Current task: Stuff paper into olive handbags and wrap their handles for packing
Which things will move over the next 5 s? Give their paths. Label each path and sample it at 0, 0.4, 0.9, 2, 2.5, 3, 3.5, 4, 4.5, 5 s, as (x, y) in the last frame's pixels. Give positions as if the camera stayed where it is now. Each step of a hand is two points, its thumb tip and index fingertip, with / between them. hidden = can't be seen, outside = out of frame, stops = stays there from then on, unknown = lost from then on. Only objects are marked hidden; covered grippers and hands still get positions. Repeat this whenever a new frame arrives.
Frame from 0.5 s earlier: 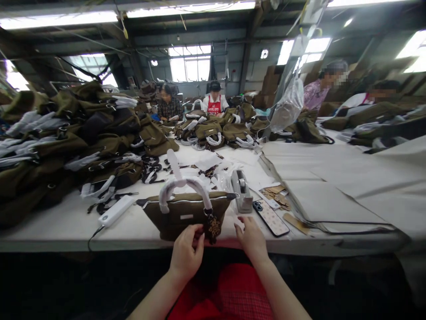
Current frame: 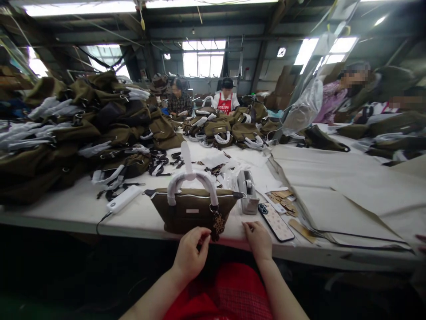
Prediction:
leopard-print charm with dark tassels: (218, 223) (218, 223) (217, 223) (213, 225) (213, 227) (210, 230) (210, 228) (212, 229) (216, 232) (210, 232)
left hand: (208, 237)/(212, 235) (212, 241)/(217, 241) (253, 257)/(260, 256) (204, 224)/(211, 220) (215, 221)/(216, 222) (212, 226)/(212, 221) (211, 225)/(212, 221) (210, 227)/(212, 222) (209, 220)/(209, 222) (204, 216)/(206, 222)
right hand: (245, 223)/(245, 226) (272, 238)/(275, 239) (262, 267)/(258, 256) (215, 223)/(215, 231) (218, 228)/(216, 238) (223, 223)/(219, 219) (220, 222)/(218, 225) (214, 221)/(211, 223) (215, 220)/(214, 223) (216, 223)/(211, 226)

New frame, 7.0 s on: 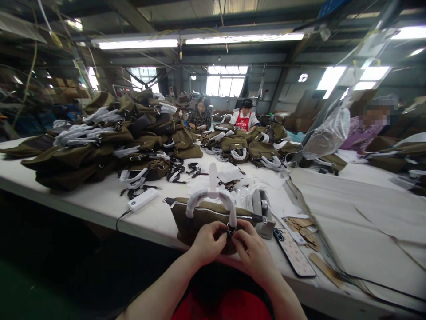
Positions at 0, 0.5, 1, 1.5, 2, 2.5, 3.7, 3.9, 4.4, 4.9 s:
olive handbag with white-wrapped handles: (211, 222) (211, 223) (212, 224) (212, 222) (213, 223) (213, 224) (218, 227) stops
leopard-print charm with dark tassels: (229, 243) (229, 243) (228, 243) (226, 243) (230, 243) (231, 245) (236, 247) (236, 246) (236, 250) (237, 253)
left hand: (227, 235)/(230, 233) (227, 236)/(231, 233) (216, 217)/(216, 220) (221, 227)/(225, 229) (225, 232)/(231, 234) (228, 234)/(232, 232) (243, 228)/(244, 229) (243, 229)/(244, 232) (237, 237)/(240, 239) (237, 241)/(240, 243)
right hand: (236, 238)/(231, 242) (236, 238)/(231, 241) (237, 233)/(233, 227) (234, 230)/(231, 231) (237, 227)/(233, 231) (236, 227)/(234, 234) (248, 230)/(247, 233) (246, 232)/(244, 233) (244, 236)/(239, 236) (242, 242)/(240, 244)

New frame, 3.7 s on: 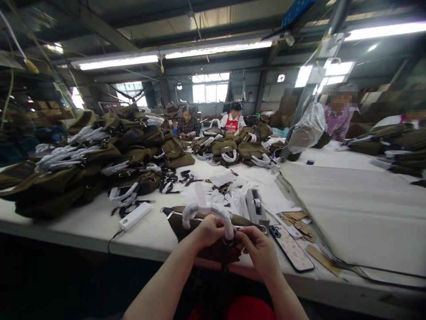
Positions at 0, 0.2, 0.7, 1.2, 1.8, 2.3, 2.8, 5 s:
olive handbag with white-wrapped handles: (211, 234) (211, 233) (210, 234) (209, 235) (208, 235) (209, 233) (208, 228) (203, 219)
leopard-print charm with dark tassels: (229, 252) (229, 251) (230, 255) (230, 258) (230, 254) (230, 249) (227, 250) (214, 238)
left hand: (233, 231)/(235, 232) (233, 232)/(235, 235) (229, 241)/(232, 242) (229, 245)/(233, 247) (228, 238)/(232, 242) (228, 229)/(230, 236) (221, 251)/(222, 244) (212, 241)/(210, 237)
right hand: (238, 232)/(239, 235) (237, 235)/(236, 236) (235, 239)/(232, 240) (233, 246)/(233, 248) (233, 237)/(232, 242) (234, 232)/(231, 231) (232, 245)/(228, 249) (247, 178)/(248, 173)

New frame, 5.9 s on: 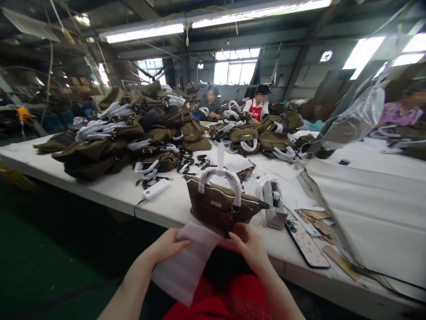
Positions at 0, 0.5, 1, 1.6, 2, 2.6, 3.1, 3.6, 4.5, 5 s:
leopard-print charm with dark tassels: (228, 224) (228, 219) (222, 213) (227, 212) (234, 216) (231, 217) (225, 214) (225, 214) (230, 216) (230, 212)
white foam wrapping sheet: (186, 262) (182, 245) (183, 239) (194, 241) (221, 242) (214, 246) (209, 266) (199, 257) (214, 235) (228, 232)
left hand: (190, 241)/(192, 240) (184, 232)/(185, 231) (184, 228)/(185, 228) (193, 225)/(196, 224) (220, 221)/(226, 219) (213, 220)/(217, 219) (211, 244)/(212, 251) (199, 227)/(203, 230) (211, 222)/(218, 214) (229, 203)/(232, 205)
right hand: (231, 234)/(234, 227) (227, 222)/(237, 215) (223, 215)/(226, 216) (227, 211)/(229, 211) (237, 215)/(238, 213) (237, 221)/(238, 217) (221, 231)/(222, 238) unknown

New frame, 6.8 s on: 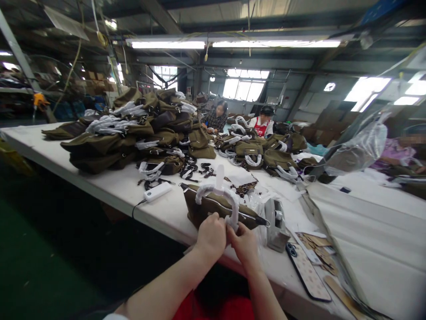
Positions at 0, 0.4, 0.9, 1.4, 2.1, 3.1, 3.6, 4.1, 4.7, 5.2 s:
white foam wrapping sheet: (228, 238) (217, 248) (216, 264) (217, 256) (220, 252) (216, 252) (222, 253) (220, 234) (219, 236) (216, 232)
left hand: (223, 224)/(223, 225) (227, 235)/(229, 223) (234, 232)/(235, 246) (234, 233)/(231, 241) (236, 234)/(232, 242) (233, 231)/(233, 240) (227, 246)/(232, 247) (215, 247)/(214, 226) (213, 255)/(219, 236) (204, 258)/(214, 239)
right hand: (227, 225)/(228, 230) (232, 225)/(228, 234) (234, 224)/(231, 236) (293, 230)/(290, 234) (292, 245)/(288, 252) (233, 226)/(237, 243) unknown

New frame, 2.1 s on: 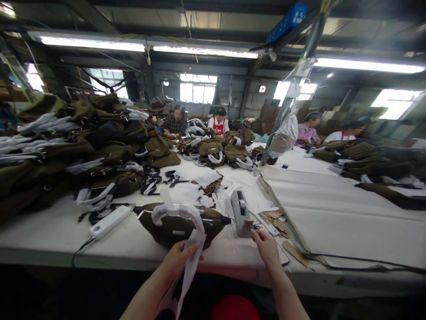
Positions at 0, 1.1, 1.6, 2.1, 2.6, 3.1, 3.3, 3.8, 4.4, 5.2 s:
white foam wrapping sheet: (186, 269) (183, 272) (188, 271) (186, 249) (184, 251) (180, 249) (176, 257) (176, 259) (180, 254) (187, 260)
left hand: (199, 242)/(200, 251) (196, 242)/(200, 249) (191, 260)/(199, 257) (180, 266)/(177, 242) (179, 277)/(184, 251) (169, 285)/(179, 258) (166, 284)/(163, 255) (166, 288)/(168, 257) (174, 277)/(174, 271) (186, 273)/(183, 264)
right hand: (253, 230)/(252, 237) (197, 235)/(205, 251) unknown

